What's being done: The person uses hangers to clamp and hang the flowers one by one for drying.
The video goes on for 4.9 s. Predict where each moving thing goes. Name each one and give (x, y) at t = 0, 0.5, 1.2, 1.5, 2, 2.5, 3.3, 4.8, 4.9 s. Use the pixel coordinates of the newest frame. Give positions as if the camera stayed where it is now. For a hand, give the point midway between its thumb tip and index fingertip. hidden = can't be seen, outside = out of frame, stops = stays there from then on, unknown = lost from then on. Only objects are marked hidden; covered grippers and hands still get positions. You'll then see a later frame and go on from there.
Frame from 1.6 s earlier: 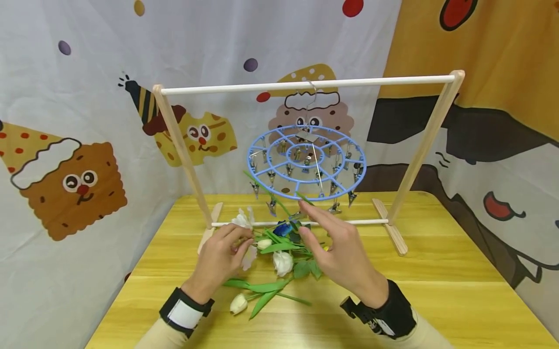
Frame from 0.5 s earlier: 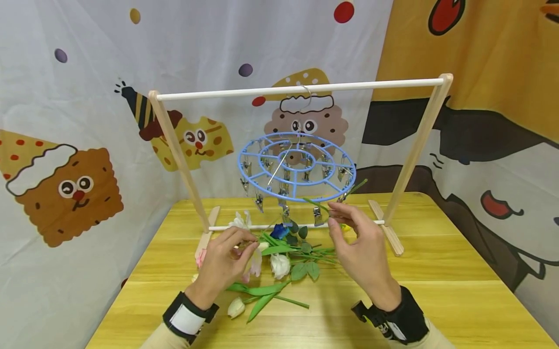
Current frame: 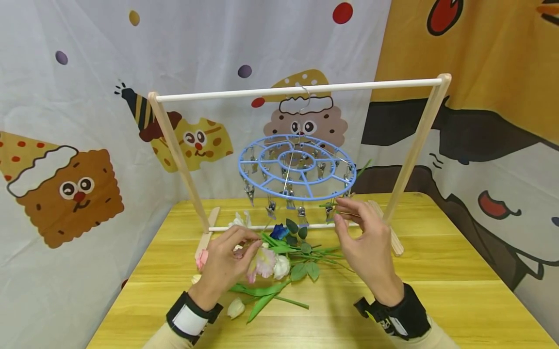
pale pink ruffled flower: (263, 262) (272, 262) (283, 264) (291, 266) (303, 266) (314, 263) stops
left hand: (263, 243) (268, 242) (280, 243) (287, 243) (299, 244) (310, 239) stops
right hand: (340, 209) (345, 213) (328, 216) (324, 215) (316, 212) (314, 211) (317, 214) (320, 218) (320, 218)

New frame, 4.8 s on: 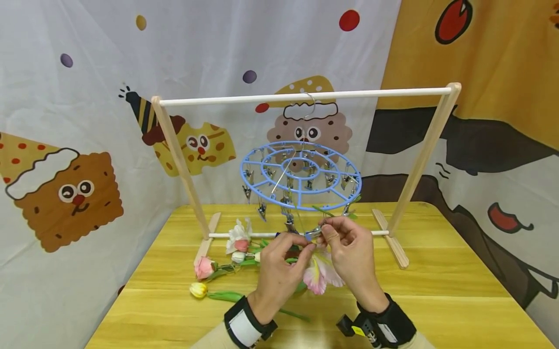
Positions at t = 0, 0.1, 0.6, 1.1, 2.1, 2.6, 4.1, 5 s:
pale pink ruffled flower: (321, 271) (320, 272) (319, 271) (319, 269) (328, 265) (334, 259) (341, 236) (349, 224)
cream white tulip: (263, 307) (263, 307) (263, 307) (263, 307) (263, 307) (263, 307) (263, 307) (271, 298)
left hand: (315, 248) (315, 248) (315, 248) (315, 247) (316, 248) (319, 255) (280, 301) (279, 305)
right hand: (324, 227) (323, 227) (322, 228) (321, 229) (322, 225) (328, 221) (351, 209) (361, 206)

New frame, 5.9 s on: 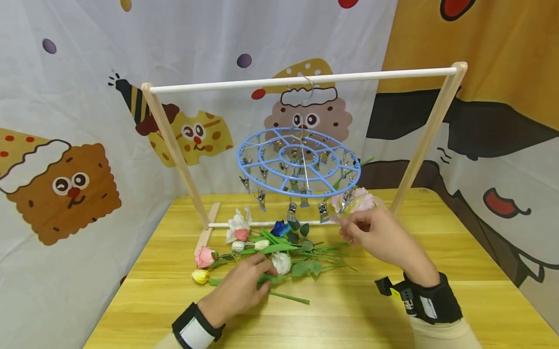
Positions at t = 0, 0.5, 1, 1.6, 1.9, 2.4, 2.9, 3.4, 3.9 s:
cream white tulip: (266, 280) (263, 272) (265, 261) (265, 253) (264, 251) (267, 248) (268, 243) (284, 243) (301, 249)
left hand: (276, 283) (276, 275) (277, 265) (276, 258) (272, 255) (266, 253) (268, 250) (285, 246) (304, 246)
right hand: (345, 232) (321, 261) (322, 255) (314, 238) (318, 227) (322, 218) (326, 213) stops

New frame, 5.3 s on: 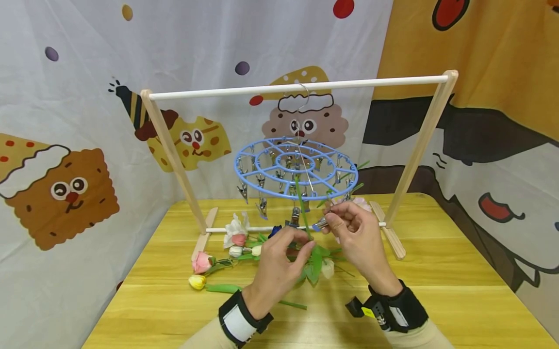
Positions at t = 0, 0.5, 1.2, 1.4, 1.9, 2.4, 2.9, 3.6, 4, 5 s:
cream white tulip: (315, 251) (322, 249) (330, 246) (332, 246) (335, 245) (336, 238) (341, 231) (348, 223) (349, 220) (348, 212)
left hand: (317, 245) (320, 243) (322, 240) (323, 239) (325, 241) (323, 251) (316, 264) (285, 282) (276, 291) (272, 299)
right hand: (330, 215) (328, 218) (328, 219) (327, 218) (326, 216) (329, 212) (339, 207) (348, 199) (353, 196) (359, 202)

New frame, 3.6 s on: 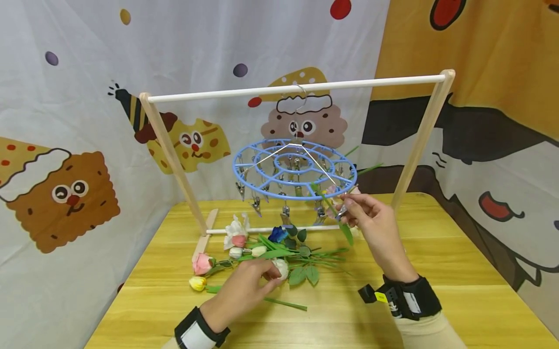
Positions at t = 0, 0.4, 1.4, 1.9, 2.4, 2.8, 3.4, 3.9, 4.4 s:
cream white tulip: (342, 223) (344, 220) (343, 212) (336, 205) stops
yellow tulip: (216, 289) (241, 293) (240, 295) (243, 278) (256, 267) (268, 253) (263, 248) (263, 243) (264, 241)
left hand: (285, 283) (275, 292) (272, 300) (279, 284) (294, 267) (290, 259) (274, 256) (269, 251) (274, 249)
right hand: (347, 199) (352, 197) (357, 202) (343, 236) (312, 259) (315, 248) (317, 232) (324, 221) (326, 210)

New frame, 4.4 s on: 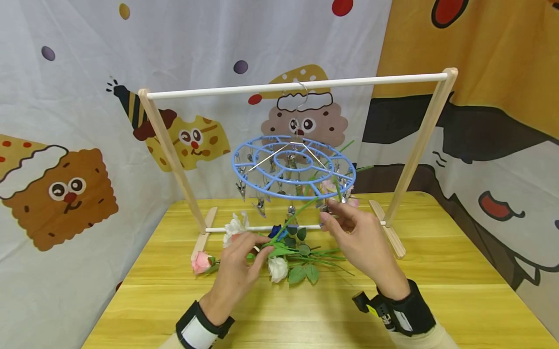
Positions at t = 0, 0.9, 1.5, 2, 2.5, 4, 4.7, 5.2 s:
yellow tulip: (271, 241) (282, 241) (293, 243) (306, 240) (311, 237) (315, 237) (317, 233) (324, 229)
left hand: (274, 248) (287, 246) (299, 247) (313, 245) (319, 243) (322, 242) (322, 241) (317, 249)

